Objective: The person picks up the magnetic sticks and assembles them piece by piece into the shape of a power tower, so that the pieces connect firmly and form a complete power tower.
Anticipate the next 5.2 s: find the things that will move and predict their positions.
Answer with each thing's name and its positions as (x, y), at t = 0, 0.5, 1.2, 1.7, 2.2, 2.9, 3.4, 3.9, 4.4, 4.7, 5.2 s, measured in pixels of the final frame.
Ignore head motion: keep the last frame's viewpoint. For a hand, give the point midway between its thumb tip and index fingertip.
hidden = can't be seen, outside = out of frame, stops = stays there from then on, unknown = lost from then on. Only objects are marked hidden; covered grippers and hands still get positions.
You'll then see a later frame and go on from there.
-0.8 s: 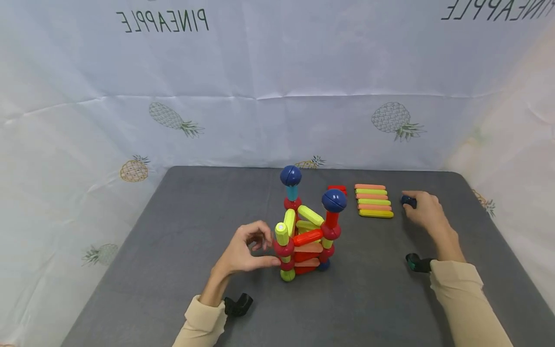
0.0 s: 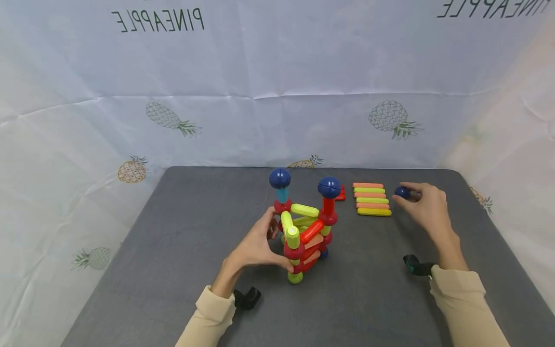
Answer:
magnetic stick tower: (304, 234) (303, 225) (305, 213) stops
blue magnetic ball: (329, 187) (312, 166) (302, 152) stops
blue magnetic ball: (402, 193) (355, 181) (329, 180) stops
long yellow magnetic stick: (374, 212) (374, 212) (374, 212) (374, 212) (371, 212) (370, 211) (366, 202) (311, 205) (305, 201) (304, 198) (300, 191)
left hand: (292, 238) (294, 233) (295, 221) (281, 208) (285, 200) stops
right hand: (401, 192) (356, 186) (328, 186) (367, 187) (369, 218) (368, 214) (356, 202) (304, 212) (299, 206) (300, 202) (298, 196)

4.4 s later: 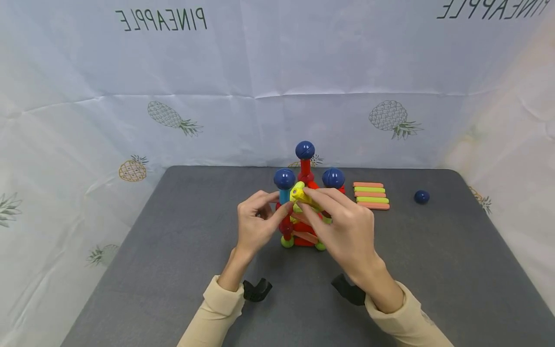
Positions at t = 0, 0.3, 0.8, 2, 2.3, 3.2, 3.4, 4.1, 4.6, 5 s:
blue magnetic ball: (304, 150) (304, 150) (304, 150) (315, 160) (315, 164) (321, 172) stops
blue magnetic ball: (334, 178) (334, 178) (334, 178) (309, 198) (300, 204) (283, 200) (282, 200) (276, 190) stops
long yellow magnetic stick: (307, 199) (307, 196) (303, 188) (286, 195) (281, 197) (281, 180) (281, 180) (286, 173) stops
long peach magnetic stick: (374, 205) (374, 205) (374, 205) (374, 205) (374, 205) (369, 206) (369, 206) (371, 205) (366, 182) (335, 187)
left hand: (288, 201) (288, 200) (289, 200) (288, 203) (284, 208) (281, 206) (283, 209) (284, 202) (280, 208) (280, 208)
right hand: (302, 203) (302, 199) (300, 194) (314, 231) (308, 238) (373, 215) (374, 211) (373, 209) (367, 186) (335, 194)

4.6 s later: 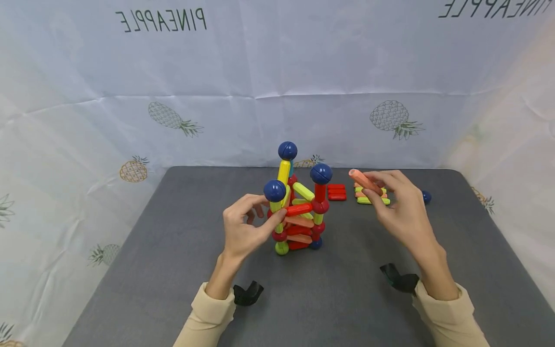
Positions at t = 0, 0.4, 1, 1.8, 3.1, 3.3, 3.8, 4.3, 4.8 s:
blue magnetic ball: (321, 173) (321, 173) (321, 173) (321, 173) (325, 184) (326, 182) (324, 181) (303, 198) (274, 201)
blue magnetic ball: (275, 191) (275, 191) (275, 191) (275, 191) (270, 185) (270, 186) (270, 186) (269, 167) (274, 160)
long yellow magnetic stick: (284, 174) (284, 174) (284, 174) (284, 174) (285, 174) (284, 174) (284, 174) (298, 174) (298, 182)
long peach magnetic stick: (365, 182) (332, 187) (298, 197) (294, 196) (297, 197) (297, 196) (297, 197) (285, 193) (277, 181)
right hand: (367, 186) (333, 194) (299, 204) (299, 205) (314, 211) (316, 213) (315, 215) (306, 230) (303, 252)

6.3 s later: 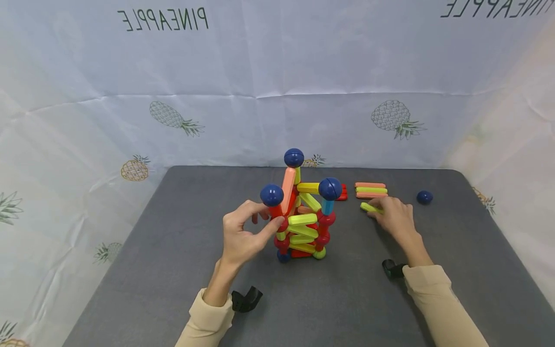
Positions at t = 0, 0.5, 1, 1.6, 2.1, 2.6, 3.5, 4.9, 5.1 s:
long lime magnetic stick: (371, 208) (367, 183) (341, 197) (303, 215) (298, 209) (294, 204) (299, 206) stops
short red magnetic stick: (342, 199) (342, 199) (342, 199) (342, 199) (342, 199) (342, 199) (342, 198) (346, 195) (342, 177)
right hand: (371, 210) (363, 185) (336, 201) (299, 219) (297, 215) (293, 213) (341, 200) (342, 199) (341, 178)

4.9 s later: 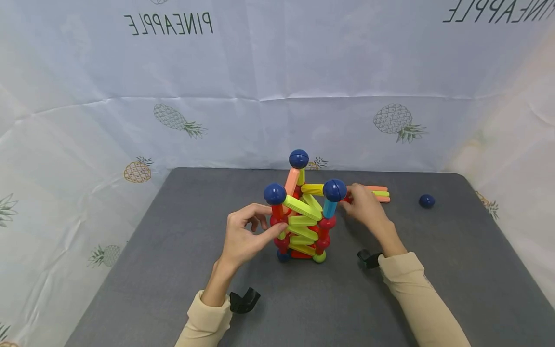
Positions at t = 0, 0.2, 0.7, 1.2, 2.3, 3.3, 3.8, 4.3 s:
blue magnetic ball: (275, 195) (275, 195) (275, 195) (275, 195) (275, 195) (277, 170) (279, 170) (283, 169)
blue magnetic ball: (298, 159) (298, 159) (298, 159) (298, 159) (298, 159) (328, 176) (329, 180) (333, 183)
long yellow magnetic stick: (313, 189) (313, 189) (313, 189) hidden hidden hidden (312, 210) (312, 212)
long peach magnetic stick: (291, 182) (291, 182) (291, 182) (291, 182) (291, 182) (306, 188) stops
short red magnetic stick: (348, 198) (344, 179) (333, 158) (312, 184) (303, 194) (284, 188) stops
left hand: (279, 224) (279, 224) (279, 223) (280, 223) (280, 223) (288, 213) stops
right hand: (344, 202) (344, 181) (334, 163) (310, 189) (298, 199) (318, 214) (343, 184) (342, 203)

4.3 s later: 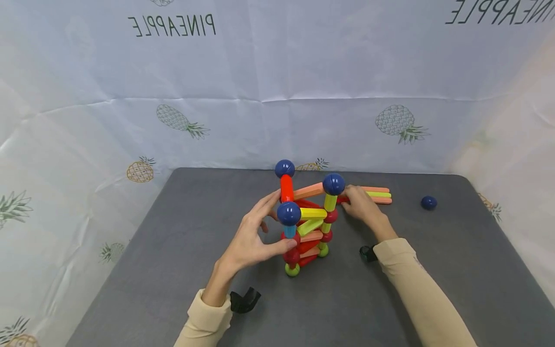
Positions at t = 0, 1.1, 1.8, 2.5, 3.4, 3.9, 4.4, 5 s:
magnetic stick tower: (306, 222) (311, 224) (310, 225) (304, 219) (303, 210) (300, 212) (309, 220) (311, 220)
blue magnetic ball: (284, 170) (305, 169) (304, 169) (317, 163) (320, 162) (324, 166) (337, 187) (340, 186)
blue magnetic ball: (334, 184) (346, 199) (340, 209) (326, 210) (318, 204) (307, 206) (296, 214) (297, 213)
long yellow magnetic stick: (313, 213) (313, 221) (310, 221) (301, 214) (294, 207) (288, 204) hidden hidden
long peach magnetic stick: (309, 191) hidden hidden hidden hidden (319, 200) (319, 215) (321, 215)
long lime magnetic stick: hidden (300, 197) (302, 192) (303, 184) (304, 180) (306, 181) (313, 193) (309, 193)
short red magnetic stick: (287, 189) (295, 187) (296, 186) (296, 177) (296, 170) (299, 169) (313, 178) (314, 176)
short red magnetic stick: (343, 200) (322, 188) (311, 205) (300, 197) (295, 190) (290, 188) (291, 190) (295, 189)
short red magnetic stick: (341, 192) (341, 192) (341, 192) (341, 192) (338, 196) (343, 175) (339, 172) (326, 200)
left hand: (290, 215) (293, 229) (294, 223) (274, 216) (299, 211) (294, 213) stops
right hand: (343, 204) (317, 192) (306, 215) (313, 185) (337, 197) (341, 178) (337, 174) (322, 206)

